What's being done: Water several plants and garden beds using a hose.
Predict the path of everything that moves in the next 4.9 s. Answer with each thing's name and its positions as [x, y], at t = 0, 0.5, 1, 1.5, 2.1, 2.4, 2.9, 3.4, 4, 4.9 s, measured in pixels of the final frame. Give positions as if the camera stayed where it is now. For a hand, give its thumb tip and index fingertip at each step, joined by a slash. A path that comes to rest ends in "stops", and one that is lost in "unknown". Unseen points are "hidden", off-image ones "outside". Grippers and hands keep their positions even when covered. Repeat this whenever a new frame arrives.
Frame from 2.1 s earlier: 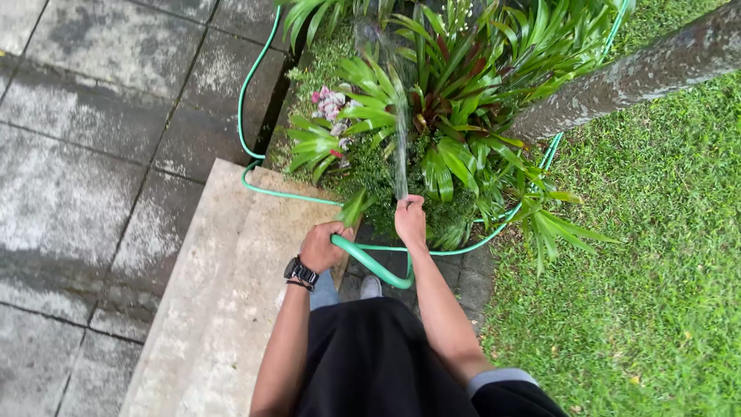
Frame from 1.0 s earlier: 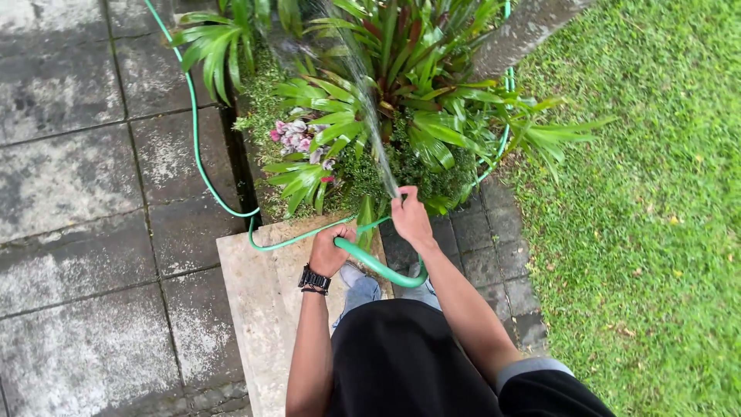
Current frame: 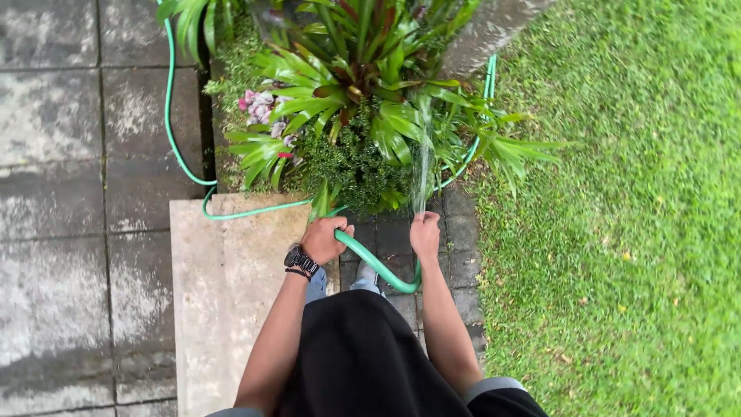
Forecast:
green garden hose: [375, 264] [368, 252] [355, 253] [354, 246] [379, 239] [371, 236] [353, 244] [328, 259] [331, 246] [369, 225]
left hand: [353, 228]/[338, 236] [345, 213]/[330, 221] [331, 216]/[314, 223] [328, 215]/[318, 218] [349, 205]/[354, 201] [342, 205]/[344, 200] [325, 210]/[321, 209] [310, 219]/[295, 228] [321, 206]/[306, 216] [349, 200]/[345, 199]
right hand: [421, 212]/[426, 214] [395, 188]/[402, 185] [388, 184]/[394, 179] [376, 178]/[383, 174] [368, 185]/[373, 177] [380, 170]/[386, 163] [383, 165]/[390, 159] [346, 193]/[354, 188] [354, 177]/[362, 168] [414, 133]/[421, 122]

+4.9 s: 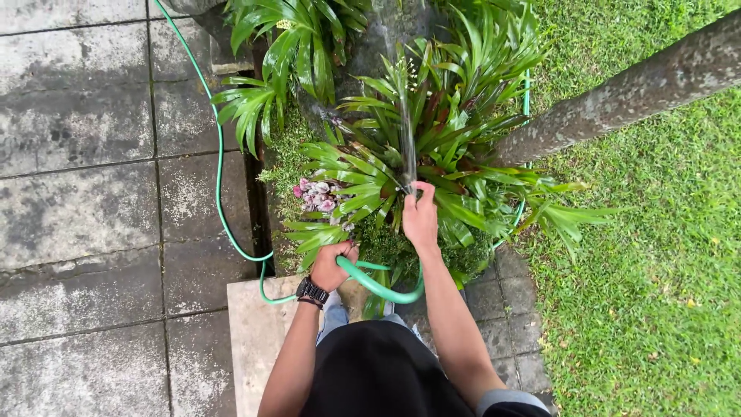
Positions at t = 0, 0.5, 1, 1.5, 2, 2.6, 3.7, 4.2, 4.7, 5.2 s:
green garden hose: [374, 286] [380, 309] [364, 326] [369, 317] [385, 307] [391, 316] [355, 344] [329, 369] [331, 364] [340, 326]
left hand: [354, 262]/[350, 263] [362, 274]/[351, 284] [342, 293]/[331, 301] [344, 284]/[333, 292] [357, 277]/[346, 285] [368, 281]/[358, 288] [326, 319]/[313, 331] [303, 344]/[292, 356] [303, 339]/[297, 349] [313, 298]/[300, 307]
right hand: [409, 197]/[415, 186] [411, 225]/[416, 215] [388, 252]/[392, 243] [401, 247]/[408, 243] [429, 228]/[438, 225] [428, 251]/[436, 246] [369, 266]/[377, 259] [352, 286]/[361, 278] [375, 280]/[383, 279] [387, 253]/[394, 255]

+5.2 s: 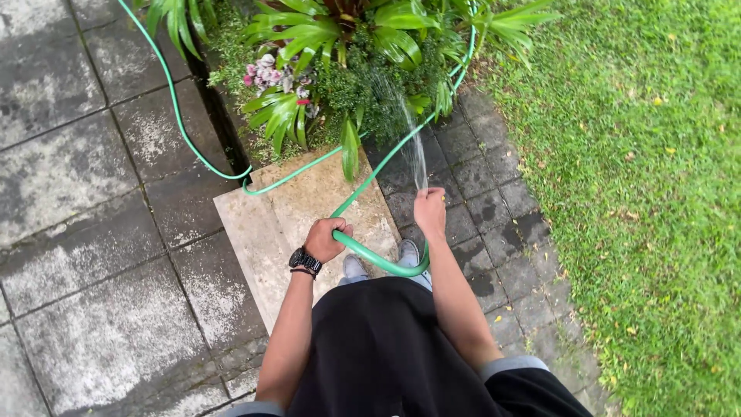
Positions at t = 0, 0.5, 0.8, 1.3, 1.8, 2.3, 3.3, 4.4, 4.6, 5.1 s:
green garden hose: [377, 259] [413, 183] [455, 150] [481, 139] [489, 139] [478, 162] [457, 224] [424, 203] [430, 185] [471, 116]
left hand: [351, 230]/[338, 238] [393, 146]/[383, 152] [433, 119]/[433, 118] [466, 99]/[452, 106] [474, 96]/[459, 103] [466, 123]/[452, 131] [431, 191]/[420, 201] [393, 179]/[380, 189] [401, 156]/[387, 165] [456, 70]/[438, 79]
right hand: [423, 189]/[430, 193] [461, 124]/[467, 129] [490, 89]/[494, 93] [519, 82]/[522, 86] [523, 88]/[526, 90] [507, 107]/[510, 110] [486, 141]/[490, 138] [469, 122]/[474, 125] [471, 108]/[478, 109] [508, 52]/[515, 51]

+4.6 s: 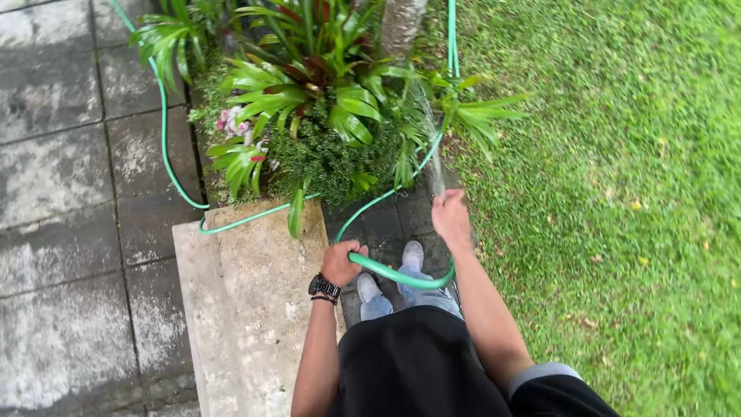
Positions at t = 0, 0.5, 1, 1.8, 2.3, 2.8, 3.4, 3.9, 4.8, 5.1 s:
green garden hose: [398, 277] [436, 207] [540, 164] [586, 412] outside outside outside outside outside outside
left hand: [365, 249]/[352, 258] [414, 168]/[396, 177] [556, 113]/[537, 108] outside outside outside outside outside outside outside
right hand: [440, 196]/[450, 195] [474, 141]/[484, 139] [623, 154]/[619, 163] outside outside outside outside outside outside outside

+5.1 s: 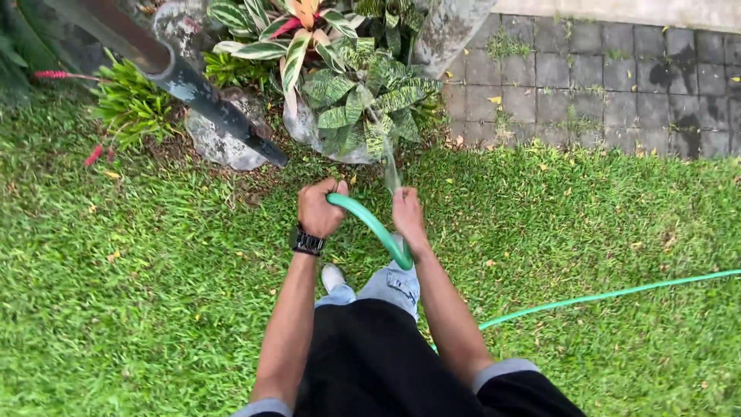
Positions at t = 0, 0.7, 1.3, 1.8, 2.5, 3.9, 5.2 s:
green garden hose: [377, 227] [356, 254] [376, 252] [379, 249] [370, 247] [353, 256] [384, 194]
left hand: [344, 184]/[333, 201] [322, 218]/[317, 234] [341, 224]/[335, 238] [345, 223]/[338, 237] [337, 219]/[332, 238] [323, 225]/[315, 241] [357, 154]/[346, 170]
right hand: [401, 187]/[403, 190] [399, 204]/[404, 208] [409, 208]/[414, 210] [414, 199]/[417, 202] [389, 196]/[389, 202] [391, 201]/[394, 204] [418, 136]/[418, 143]

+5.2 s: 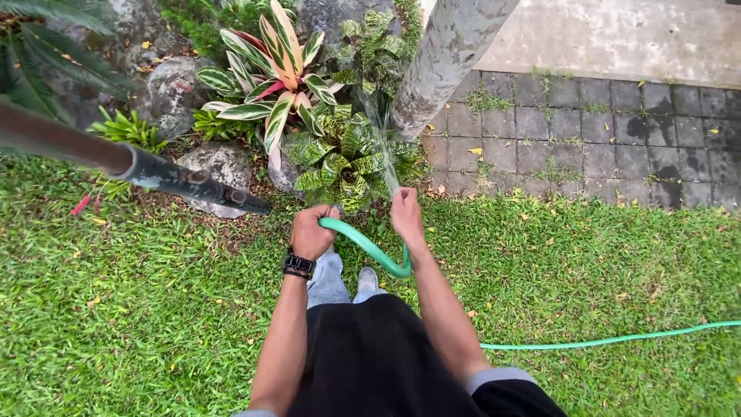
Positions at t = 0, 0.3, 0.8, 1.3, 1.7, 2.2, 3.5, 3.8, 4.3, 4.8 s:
green garden hose: [367, 244] [358, 238] [342, 237] [343, 235] [344, 234] [345, 231] [369, 276] [373, 295] [355, 337] [344, 345]
left hand: [337, 209]/[327, 224] [328, 201]/[319, 217] [316, 198]/[307, 212] [317, 196]/[308, 213] [317, 196]/[307, 213] [316, 195]/[306, 211] [337, 249]/[326, 264] [339, 272]/[335, 283] [321, 312]/[310, 326] [315, 318]/[304, 331]
right hand: [401, 187]/[403, 191] [408, 179]/[413, 183] [388, 182]/[399, 181] [385, 180]/[392, 180] [386, 174]/[393, 173] [390, 167]/[397, 168] [404, 206]/[411, 204] [412, 225]/[419, 222] [398, 267]/[407, 262] [372, 285]/[380, 282]

